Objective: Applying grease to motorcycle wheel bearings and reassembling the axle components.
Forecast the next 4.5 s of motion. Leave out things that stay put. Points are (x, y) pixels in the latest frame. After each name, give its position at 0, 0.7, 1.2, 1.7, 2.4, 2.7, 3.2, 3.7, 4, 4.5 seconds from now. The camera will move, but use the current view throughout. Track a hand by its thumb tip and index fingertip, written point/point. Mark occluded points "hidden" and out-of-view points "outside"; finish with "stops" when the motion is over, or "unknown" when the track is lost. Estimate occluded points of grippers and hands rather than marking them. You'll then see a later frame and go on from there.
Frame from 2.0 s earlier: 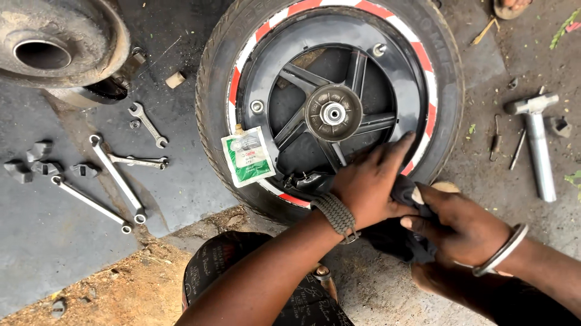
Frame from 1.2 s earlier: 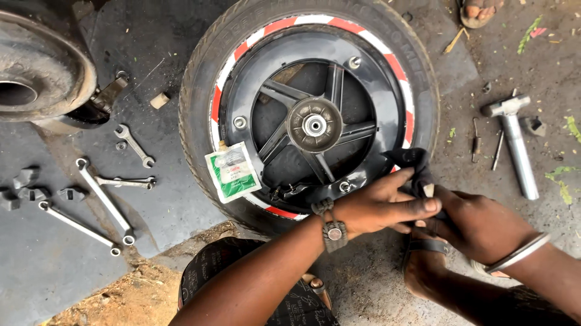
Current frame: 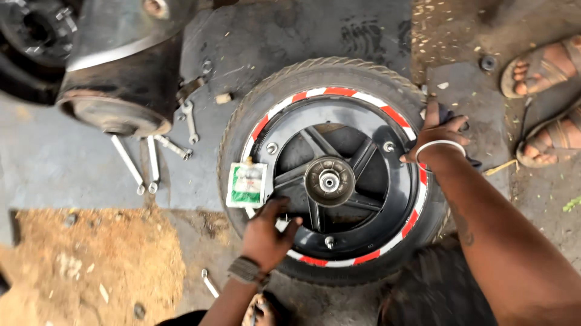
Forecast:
left hand: (300, 218)/(288, 197) (344, 211)/(328, 183) (328, 211)/(325, 182) (342, 215)/(325, 186) (337, 216)/(325, 185) (330, 218)/(325, 181) (339, 219)/(322, 191) (335, 220)/(321, 190) (334, 227)/(321, 188) (301, 194)/(287, 187)

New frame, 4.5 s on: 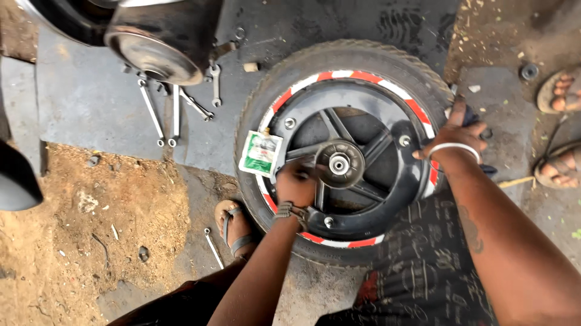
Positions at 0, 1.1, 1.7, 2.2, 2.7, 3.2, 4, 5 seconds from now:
motorcycle wheel with red and white rim: (343, 158) (343, 156) (293, 208) (260, 235) (291, 183) (299, 209) (313, 183) (314, 170)
black cloth rag: (475, 125) (479, 184) (472, 170) (458, 221) (434, 160) (452, 194) (448, 203) (450, 188)
left hand: (315, 168)/(303, 160) (387, 204)/(361, 188) (362, 199)/(321, 168) (220, 194)/(265, 157) (164, 156)/(215, 129) (162, 151)/(208, 133) (212, 110)/(222, 115) (232, 108)/(216, 103)
right hand: (414, 155)/(464, 94) (485, 111)/(471, 127) (566, 116)/(532, 118) (433, 148)/(426, 134) (447, 95)/(434, 93) (425, 144)/(435, 130) (416, 155)/(461, 157) (410, 142)/(459, 141)

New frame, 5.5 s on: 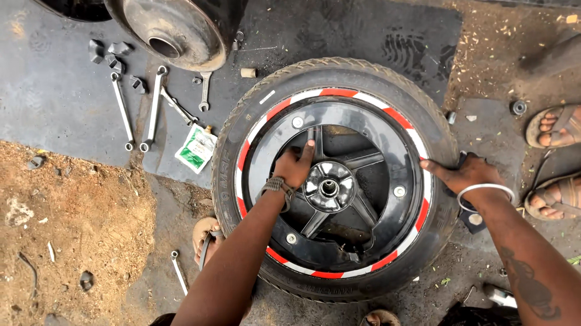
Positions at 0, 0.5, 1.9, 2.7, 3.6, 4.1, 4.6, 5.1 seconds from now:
motorcycle wheel with red and white rim: (332, 183) (344, 157) (344, 145) (271, 162) (229, 161) (230, 164) (223, 178) (233, 169)
black cloth rag: (472, 213) (474, 216) (479, 216) (414, 309) stops
left hand: (312, 142)/(300, 151) (328, 131)/(311, 142) (342, 155)/(328, 163) (340, 155)/(336, 166) (340, 158)/(338, 165) stops
right hand: (422, 166)/(464, 168) (426, 166)/(470, 167) (431, 166)/(476, 169) (346, 247)/(355, 211) (313, 225)/(337, 204) (309, 226)/(338, 206) (311, 226)/(338, 204) (312, 218)/(337, 199)

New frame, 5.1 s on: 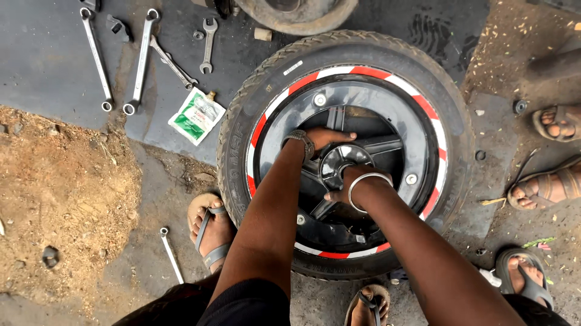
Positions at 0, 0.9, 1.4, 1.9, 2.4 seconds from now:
motorcycle wheel with red and white rim: (347, 161) (361, 165) (446, 223) stops
black cloth rag: (399, 276) (399, 276) (391, 243) (380, 198) (365, 137)
left hand: (355, 140)/(340, 140) (363, 127)/(344, 130) unknown
right hand: (326, 199)/(348, 180) (470, 207)/(473, 174) unknown

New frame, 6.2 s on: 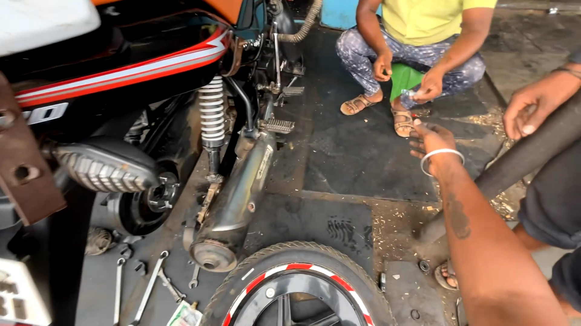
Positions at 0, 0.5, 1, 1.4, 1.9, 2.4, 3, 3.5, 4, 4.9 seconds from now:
green and white grease pouch: (185, 316) (185, 316) (185, 316) (185, 316) (185, 316) (185, 316) (185, 316) (185, 316) (190, 272) (296, 298)
steel ball bearing: hidden hidden hidden hidden outside outside (286, 297) (289, 265) (340, 240) (344, 287)
small clear plastic wrapper: hidden (448, 118) (349, 231) (290, 306) outside hidden hidden hidden hidden (209, 290)
right hand: (416, 122)/(416, 127) (435, 119)/(431, 121) (352, 251)/(349, 236) (302, 309)/(302, 297) outside outside/(278, 304) (287, 307)/(288, 285) (296, 285)/(297, 267) (343, 256)/(349, 241) (304, 314)/(297, 301)

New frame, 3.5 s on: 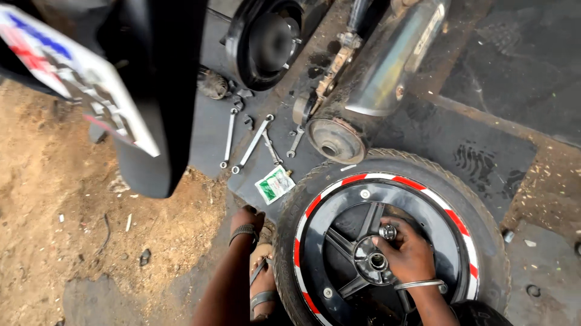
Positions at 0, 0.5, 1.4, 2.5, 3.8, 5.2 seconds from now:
green and white grease pouch: (274, 185) (262, 183) (394, 257) (366, 262) (359, 262) hidden
steel ball bearing: (389, 232) (456, 221) outside outside outside hidden
left hand: (261, 215)/(251, 212) (256, 184)/(248, 188) (372, 284)/(377, 265) (355, 278)/(355, 276) (360, 271)/(357, 275) unknown
right hand: (375, 240)/(383, 222) (439, 231)/(458, 220) (378, 283)/(374, 263) (358, 285)/(355, 271) (358, 275)/(352, 267) unknown

